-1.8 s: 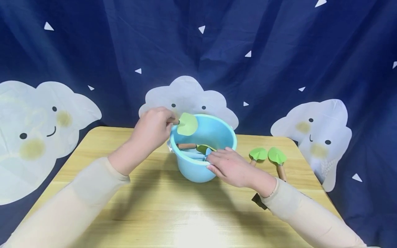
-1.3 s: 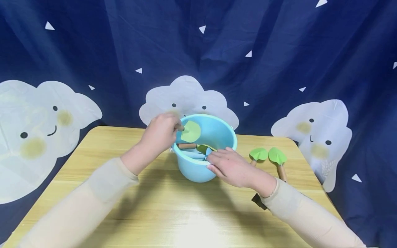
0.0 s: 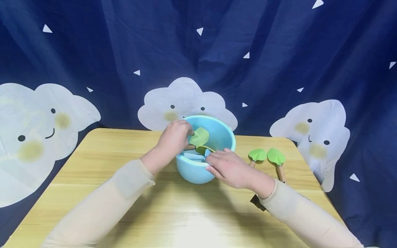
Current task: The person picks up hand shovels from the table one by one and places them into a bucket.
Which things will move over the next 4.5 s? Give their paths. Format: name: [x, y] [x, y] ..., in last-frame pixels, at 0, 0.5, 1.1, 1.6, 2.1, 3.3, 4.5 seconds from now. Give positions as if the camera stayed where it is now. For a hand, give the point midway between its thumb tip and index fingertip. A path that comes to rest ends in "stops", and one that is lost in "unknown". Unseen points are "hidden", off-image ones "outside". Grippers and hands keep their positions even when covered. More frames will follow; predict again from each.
green hand shovel with wooden handle: [194, 135] [193, 141] [196, 142] [198, 142] [197, 143] hidden [196, 147]
left hand: [191, 139] [192, 142] [193, 142] [194, 142] [192, 143] [190, 149] [191, 150]

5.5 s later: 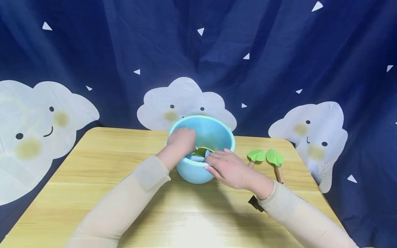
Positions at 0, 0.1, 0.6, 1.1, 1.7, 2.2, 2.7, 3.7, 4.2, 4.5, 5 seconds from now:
left hand: [191, 145] [192, 142] [191, 138] [187, 146] [194, 162] [191, 166] stops
right hand: [206, 170] [206, 170] [206, 170] [206, 170] [206, 170] [205, 169] [203, 167] [245, 143] [257, 145] [261, 147] [267, 154]

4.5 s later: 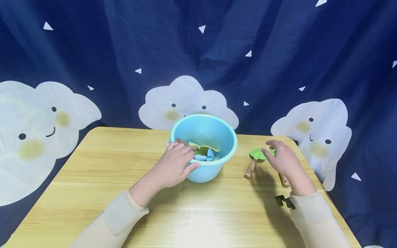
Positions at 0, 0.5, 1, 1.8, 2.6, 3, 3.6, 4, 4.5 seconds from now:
right hand: [264, 145] [270, 152] [276, 160] [281, 166] [282, 177] [283, 173] [288, 167] [290, 165] [290, 168]

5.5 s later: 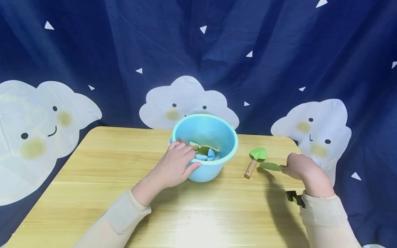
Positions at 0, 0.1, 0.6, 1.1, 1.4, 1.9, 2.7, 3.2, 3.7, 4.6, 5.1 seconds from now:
green hand shovel with wooden handle: [281, 168] [281, 169] [280, 166] [281, 159] [281, 152] [280, 144] [268, 132] [245, 132] [231, 135] [223, 140] [219, 142]
right hand: [286, 170] [285, 171] [286, 171] [288, 165] [289, 158] [289, 150] [282, 139] [254, 140] [238, 140] [227, 142] [224, 140]

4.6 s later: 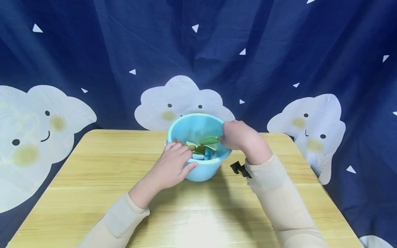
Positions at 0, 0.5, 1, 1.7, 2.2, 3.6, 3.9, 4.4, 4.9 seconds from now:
green hand shovel with wooden handle: [219, 139] [215, 141] [211, 143] [209, 146] [208, 147] hidden hidden hidden [211, 147]
right hand: [223, 140] [219, 139] [216, 141] [213, 144] [211, 146] [211, 148] [212, 147] [212, 143] [215, 139]

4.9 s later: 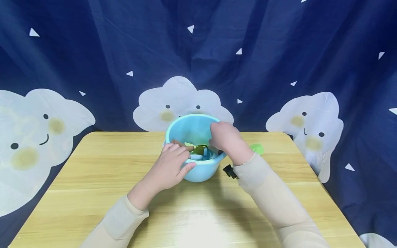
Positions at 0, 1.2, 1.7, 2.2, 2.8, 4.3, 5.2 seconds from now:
right hand: [212, 139] [240, 144] [245, 152] [246, 158] [247, 162] [244, 167] [247, 166]

